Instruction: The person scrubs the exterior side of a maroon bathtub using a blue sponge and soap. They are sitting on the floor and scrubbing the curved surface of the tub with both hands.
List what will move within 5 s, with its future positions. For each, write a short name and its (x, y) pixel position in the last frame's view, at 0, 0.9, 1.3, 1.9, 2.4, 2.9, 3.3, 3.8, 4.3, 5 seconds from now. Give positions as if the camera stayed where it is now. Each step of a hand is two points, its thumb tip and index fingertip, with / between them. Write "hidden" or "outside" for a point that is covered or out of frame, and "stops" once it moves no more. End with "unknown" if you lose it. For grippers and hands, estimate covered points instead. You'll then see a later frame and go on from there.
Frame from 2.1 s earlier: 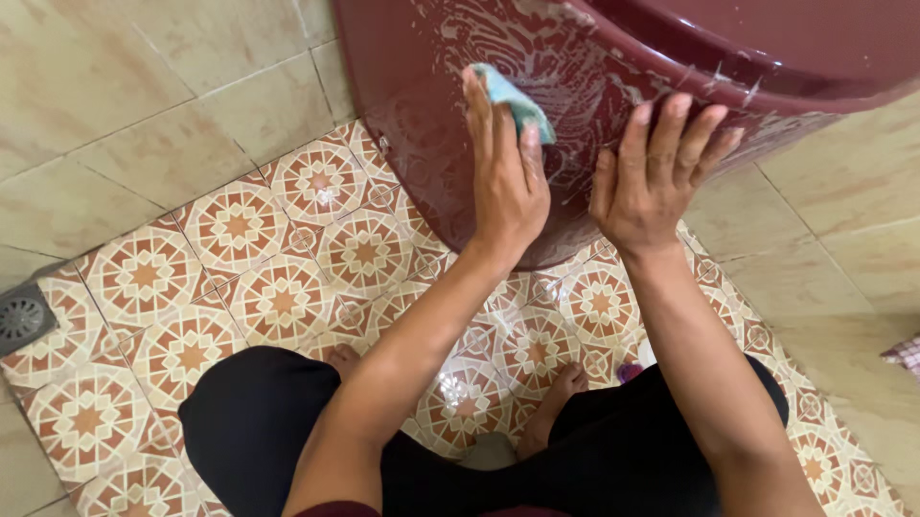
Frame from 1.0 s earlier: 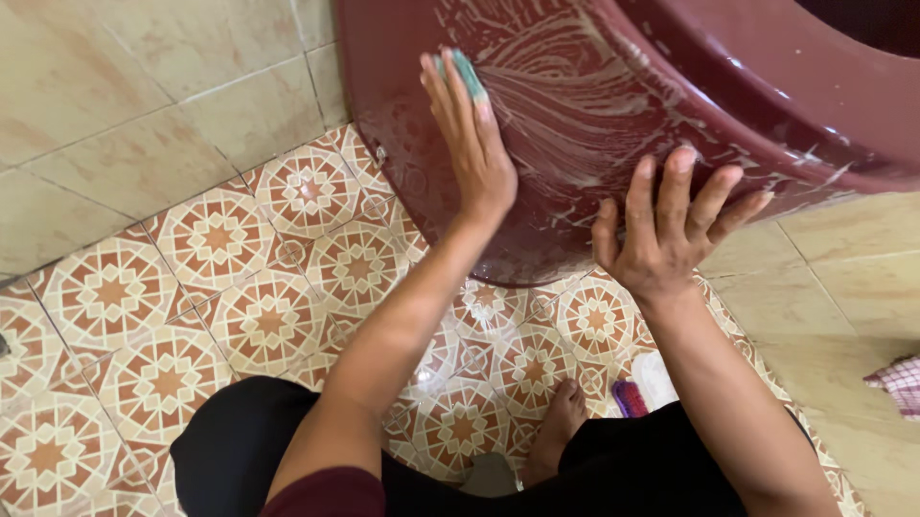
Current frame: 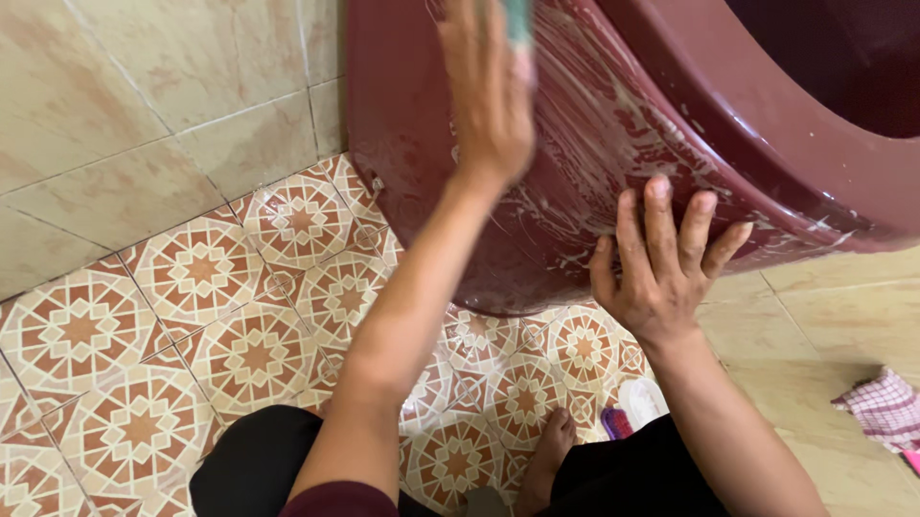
light blue sponge: (516, 20) hidden hidden (481, 138) (589, 149) (655, 218) (667, 214) (656, 238) (711, 266) (805, 262)
right hand: (610, 242)/(629, 199) (611, 248)/(609, 214) (608, 245)/(600, 210) (641, 292)/(731, 278) (615, 285)/(709, 274) (637, 293)/(710, 267) (640, 291)/(701, 261) (646, 299)/(672, 274) (640, 284)/(720, 263) (735, 278)/(808, 261)

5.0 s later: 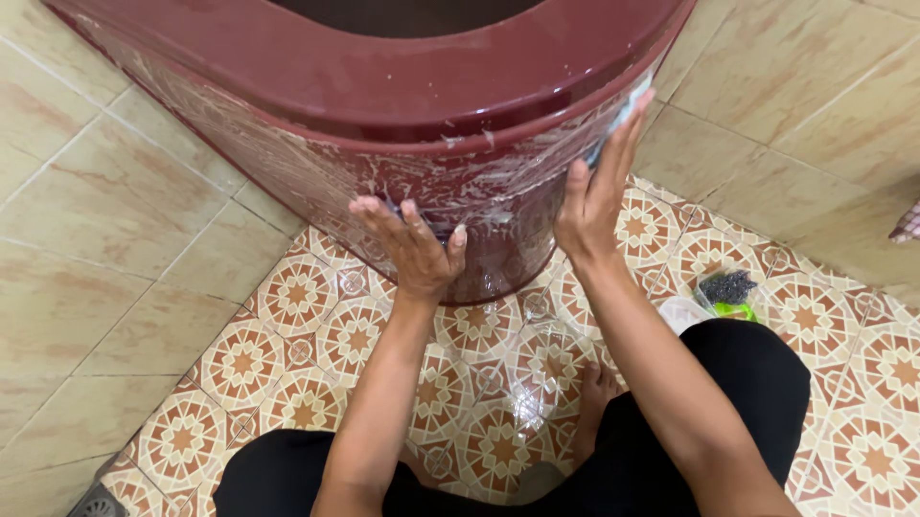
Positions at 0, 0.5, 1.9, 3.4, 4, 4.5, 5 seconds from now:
light blue sponge: (621, 118) (536, 202) (492, 240) (533, 220) (536, 208) (555, 165) (533, 167)
left hand: (461, 232)/(409, 206) (455, 226)/(408, 199) (439, 245)/(412, 214) (450, 244)/(433, 212) (460, 251)/(441, 221) (464, 248)/(435, 223) (455, 244)/(421, 217)
right hand: (566, 171)/(629, 113) (489, 246)/(511, 213) (464, 274)/(462, 245) (495, 250)/(518, 215) (484, 261)/(508, 222) (491, 237)/(518, 184) (473, 246)/(491, 197)

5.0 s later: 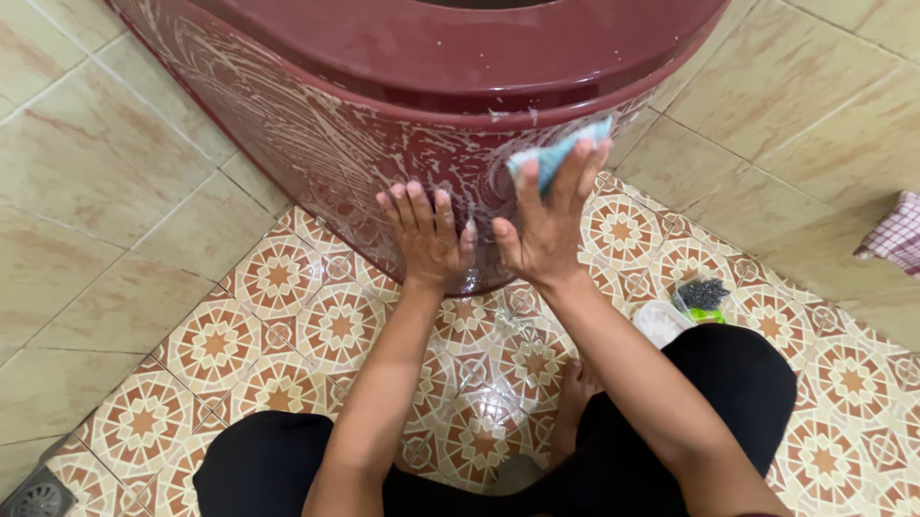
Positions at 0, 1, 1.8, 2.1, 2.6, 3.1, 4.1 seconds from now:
light blue sponge: (558, 152) (547, 171) (516, 212) (567, 154) (604, 165) (577, 182) (526, 196)
left hand: (469, 228)/(440, 197) (477, 234)/(446, 196) (473, 232)/(447, 197) (481, 227)/(451, 190) (478, 227)/(461, 186) (465, 235)/(444, 204) (462, 246)/(434, 222)
right hand: (490, 229)/(515, 179) (499, 241)/(517, 191) (483, 249)/(494, 213) (517, 220)/(546, 172) (557, 207)/(607, 162) (538, 210)/(595, 168) (484, 252)/(500, 209)

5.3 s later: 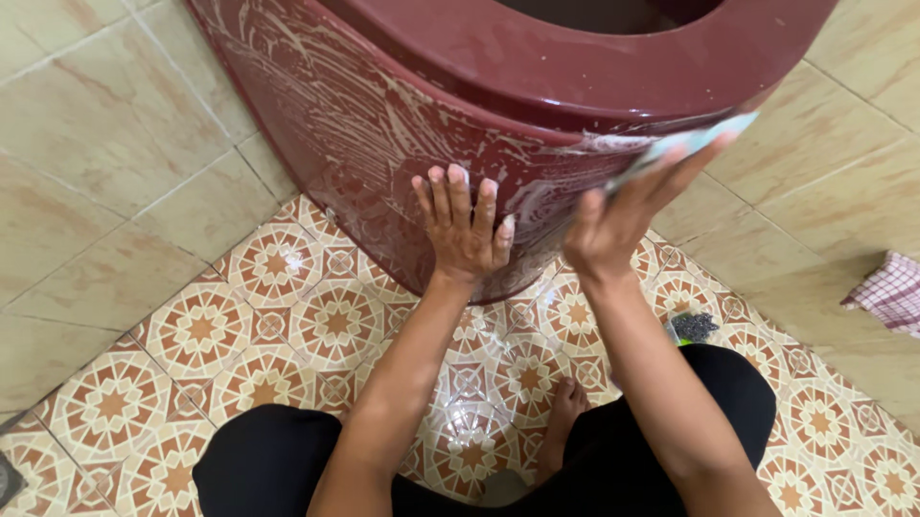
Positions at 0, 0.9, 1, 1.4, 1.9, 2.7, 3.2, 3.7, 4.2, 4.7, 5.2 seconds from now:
light blue sponge: (687, 144) (716, 100) (653, 118) (679, 105) (733, 48) (675, 77) (653, 88) (667, 84) (655, 76) (628, 149) (670, 120)
left hand: (505, 221)/(485, 181) (523, 209)/(512, 161) (530, 213)/(524, 162) (517, 216)/(523, 172) (572, 189)/(581, 141) (614, 183)/(647, 132) (622, 197)/(634, 139) (621, 193)/(650, 139) (602, 213)/(637, 172) (578, 245)/(604, 210) (592, 236)/(619, 193)
right hand: (574, 198)/(648, 143) (632, 172)/(689, 107) (608, 180)/(666, 112) (630, 169)/(687, 101) (683, 118)/(724, 51) (742, 16)/outside (655, 101)/(665, 79) (660, 131)/(670, 98) (656, 113)/(668, 86) (630, 156)/(629, 145) (659, 144)/(670, 116)

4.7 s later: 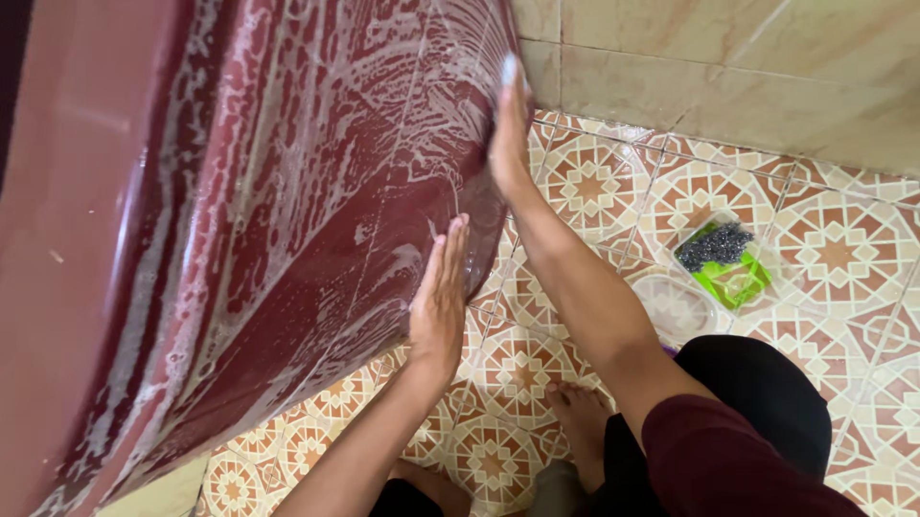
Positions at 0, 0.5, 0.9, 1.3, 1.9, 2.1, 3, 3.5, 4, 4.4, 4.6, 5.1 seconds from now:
light blue sponge: (509, 75) (454, 89) (315, 205) (352, 255) (255, 360) (292, 305) (333, 287) (333, 303) (390, 244) (362, 289) (315, 294) (330, 290)
left hand: (454, 285)/(465, 228) (430, 305)/(424, 248) (387, 315)/(338, 286) (347, 328)/(287, 318) (279, 385)/(188, 402) (285, 377)/(213, 388) (296, 358)/(234, 368) (304, 357)/(242, 369) (304, 355)/(244, 364) (301, 356)/(240, 368) (249, 389)/(162, 420) (276, 382)/(200, 403)
right hand: (509, 90)/(514, 60) (447, 146)/(463, 69) (356, 287)/(349, 202) (349, 330)/(347, 250) (287, 411)/(223, 394) (307, 375)/(264, 355) (345, 352)/(310, 329) (336, 375)/(309, 343) (366, 299)/(403, 214) (336, 333)/(356, 278) (315, 371)/(301, 321) (331, 365)/(312, 321)

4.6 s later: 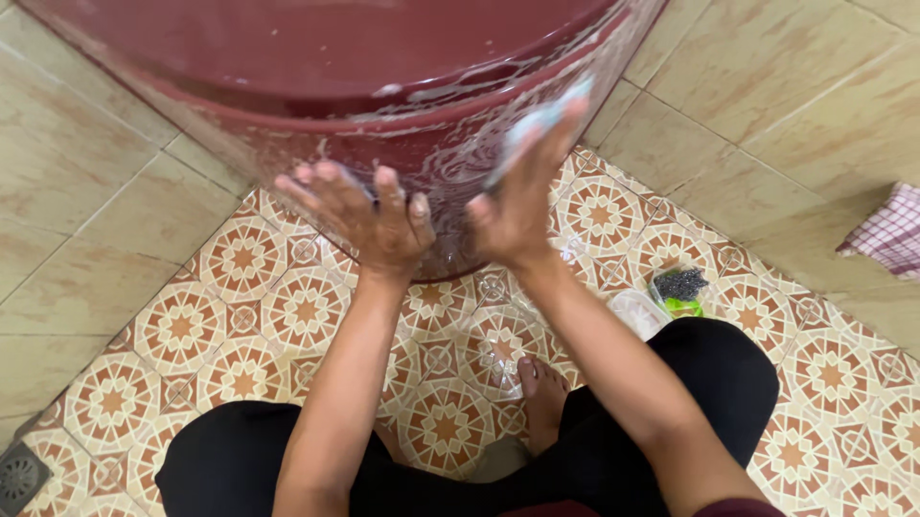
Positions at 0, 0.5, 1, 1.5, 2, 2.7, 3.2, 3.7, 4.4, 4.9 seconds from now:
light blue sponge: (540, 126) (536, 137) (555, 61) outside outside outside (583, 29) (540, 90) (539, 120) (553, 111)
left hand: (415, 201)/(382, 172) (430, 209)/(403, 179) (479, 178)/(500, 140) (571, 110)/(597, 40) (589, 110)/(606, 49) (572, 118)/(587, 61) (552, 150)/(564, 105) (531, 153)/(547, 111) (523, 185)/(539, 146) (537, 184)/(553, 146)
right hand: (474, 208)/(524, 141) (475, 216)/(517, 152) (535, 127)/(579, 55) outside outside outside (594, 46)/(598, 14) (546, 98)/(550, 83) (548, 118)/(540, 112) (567, 112)/(553, 106)

